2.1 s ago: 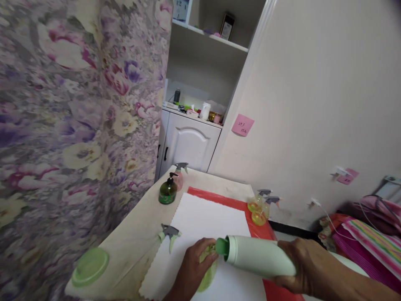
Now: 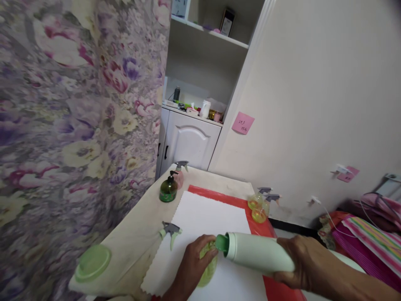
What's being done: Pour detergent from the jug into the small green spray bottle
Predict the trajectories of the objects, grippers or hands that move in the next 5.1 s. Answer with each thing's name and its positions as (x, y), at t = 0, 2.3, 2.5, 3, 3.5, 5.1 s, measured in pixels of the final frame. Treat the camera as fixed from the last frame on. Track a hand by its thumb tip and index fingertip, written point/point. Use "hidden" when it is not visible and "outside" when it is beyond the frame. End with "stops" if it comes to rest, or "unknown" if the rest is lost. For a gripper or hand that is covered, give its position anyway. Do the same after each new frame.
pale green detergent jug: (259, 253) (218, 207) stops
small green spray bottle: (207, 263) (206, 254) (205, 254) (201, 259) (209, 262) (218, 259)
grey and green spray trigger head: (170, 230) (170, 230) (170, 230) (170, 230) hidden (230, 224)
left hand: (216, 250)/(219, 243) (211, 247)/(214, 236) (210, 246)/(212, 235) (161, 234)/(165, 230) unknown
right hand: (277, 273)/(279, 267) (204, 277)/(209, 240) (198, 276)/(205, 240) (197, 280)/(205, 244) (204, 283)/(212, 246) (212, 276)/(218, 246)

